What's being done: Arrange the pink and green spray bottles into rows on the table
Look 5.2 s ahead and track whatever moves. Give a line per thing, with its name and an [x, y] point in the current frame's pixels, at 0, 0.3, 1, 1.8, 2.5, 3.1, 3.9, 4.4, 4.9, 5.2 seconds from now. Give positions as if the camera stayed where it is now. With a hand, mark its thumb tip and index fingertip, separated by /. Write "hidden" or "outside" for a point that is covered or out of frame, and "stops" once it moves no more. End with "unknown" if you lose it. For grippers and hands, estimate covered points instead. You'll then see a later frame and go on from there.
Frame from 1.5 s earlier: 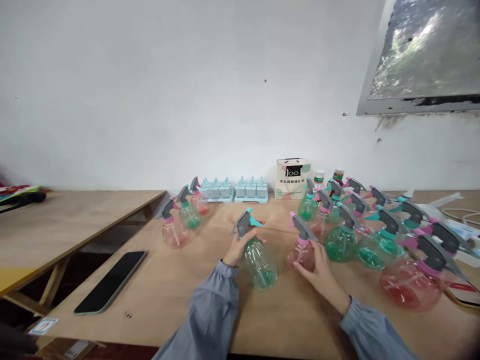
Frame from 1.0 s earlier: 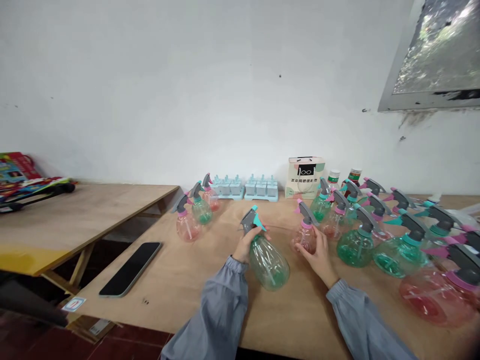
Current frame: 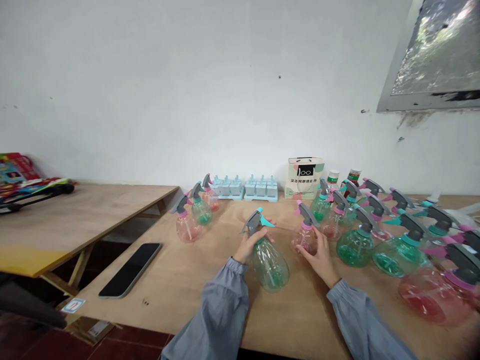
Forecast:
green spray bottle: [268, 259] [245, 256] [165, 252] [168, 244] stops
pink spray bottle: [305, 237] [307, 238] [307, 241] [298, 245] [275, 252] [277, 259] [278, 258] [278, 257] [236, 240] [236, 238]
green spray bottle: [355, 244] [355, 244] [355, 244] [355, 244] [355, 244] [318, 239] stops
left hand: [268, 229]/[270, 224] [255, 236]/[255, 222] [171, 229]/[165, 229] [245, 237]/[232, 216] [277, 229]/[271, 219] [271, 229]/[274, 225] [268, 230]/[272, 227] [272, 231]/[273, 229] [244, 222]/[238, 211] [241, 232]/[226, 218]
right hand: [299, 244]/[312, 226] [300, 245]/[313, 228] [299, 248]/[314, 230] [288, 257]/[303, 236] [350, 240]/[383, 235] [307, 242]/[328, 227] [305, 244]/[325, 231] unknown

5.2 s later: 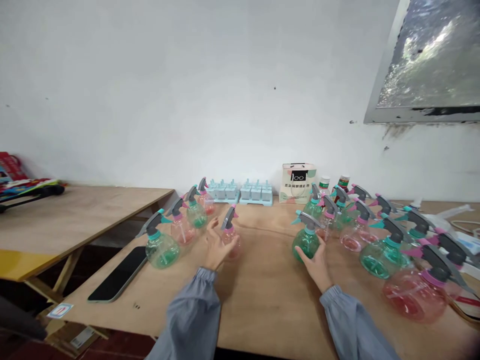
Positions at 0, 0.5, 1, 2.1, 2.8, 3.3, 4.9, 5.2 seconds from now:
pink spray bottle: [230, 240] [224, 203] [226, 193] stops
green spray bottle: [307, 241] [306, 240] [305, 242] [273, 259] [270, 266] [267, 265] hidden [218, 211]
pink spray bottle: [326, 221] [326, 221] [326, 221] [328, 223] [307, 233] [307, 234] [305, 235] [299, 238]
left hand: [236, 235]/[221, 221] [231, 206]/[222, 198] [238, 199]/[232, 194] [264, 232]/[263, 227] [262, 231]/[264, 231] [262, 231]/[262, 235] unknown
right hand: [299, 246]/[316, 235] [296, 246]/[315, 233] [295, 248]/[313, 237] [318, 228]/[337, 222] [297, 240]/[314, 229] [297, 240]/[314, 230] [296, 242]/[313, 231] [288, 245]/[305, 233]

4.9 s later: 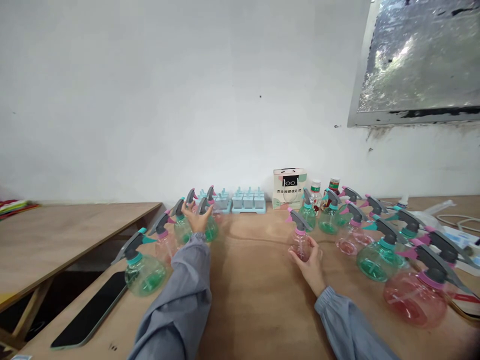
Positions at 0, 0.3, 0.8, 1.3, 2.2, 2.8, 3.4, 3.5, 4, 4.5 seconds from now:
pink spray bottle: [300, 243] [294, 246] [260, 271] [251, 281] [272, 275] [269, 274] [269, 273] [268, 277] [193, 255] [191, 247]
green spray bottle: [307, 213] [307, 213] [307, 213] [303, 217] [306, 244] stops
right hand: [292, 250]/[308, 237] [283, 255]/[300, 240] [299, 231]/[312, 222] [297, 224]/[312, 219] [296, 253]/[314, 241] stops

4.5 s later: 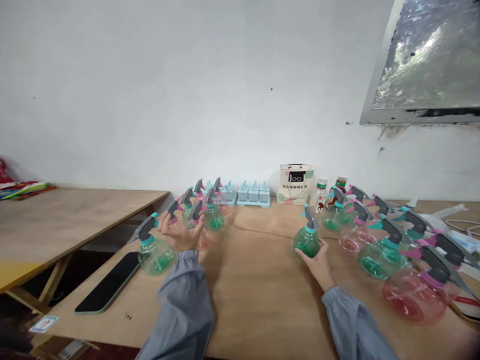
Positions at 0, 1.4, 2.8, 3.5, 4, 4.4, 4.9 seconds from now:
green spray bottle: [307, 239] [264, 264] [265, 268] [235, 257] [185, 258] [185, 254] [185, 254]
pink spray bottle: [418, 291] [332, 275] [302, 239] [302, 240] [302, 240] [303, 241] [290, 250]
left hand: [205, 213]/[175, 213] [265, 236]/[266, 225] [264, 234]/[264, 234] [237, 235]/[234, 233] [188, 230]/[184, 232] [194, 236]/[163, 232] [302, 230]/[286, 214]
right hand: [297, 248]/[317, 238] [315, 281]/[331, 260] [292, 250]/[309, 232] [293, 250]/[309, 232] [292, 251]/[309, 232] [292, 251]/[310, 234] [278, 262]/[293, 240]

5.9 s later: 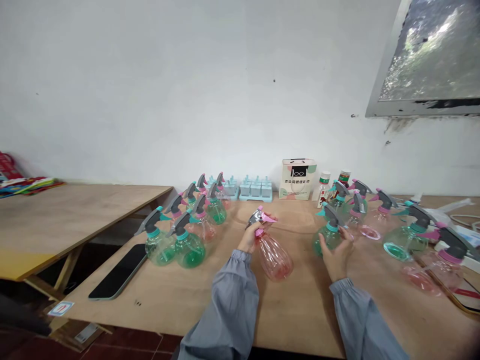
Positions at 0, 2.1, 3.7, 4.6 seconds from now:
pink spray bottle: [273, 253] hidden [244, 192] [244, 192]
green spray bottle: [329, 237] [320, 237] [294, 240] [267, 256]
right hand: [321, 234]/[339, 227] [314, 235]/[328, 227] [285, 248]/[297, 230] [334, 224]/[361, 220]

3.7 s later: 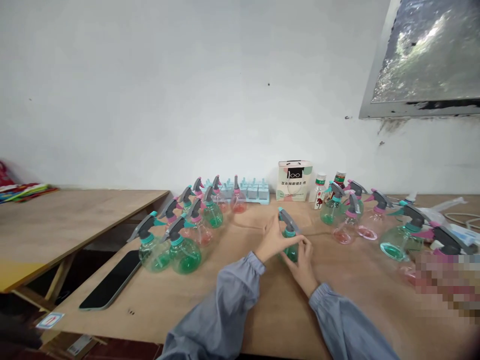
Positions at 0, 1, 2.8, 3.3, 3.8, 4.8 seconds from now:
green spray bottle: [290, 243] [262, 261] [234, 212] stops
pink spray bottle: [347, 225] [348, 227] [311, 233] [311, 234] [291, 244] [257, 257]
green spray bottle: [331, 209] [331, 209] [331, 209] [331, 209] [331, 209] [320, 219]
left hand: [297, 234]/[281, 213] [260, 221]/[260, 225] [241, 194]/[228, 189] [240, 193]/[219, 186] [299, 244]/[280, 212] [266, 233]/[270, 224]
right hand: [283, 252]/[294, 233] [331, 226]/[358, 222] [300, 242]/[318, 228] [299, 242]/[317, 229] [279, 256]/[296, 237] [314, 214]/[329, 212]

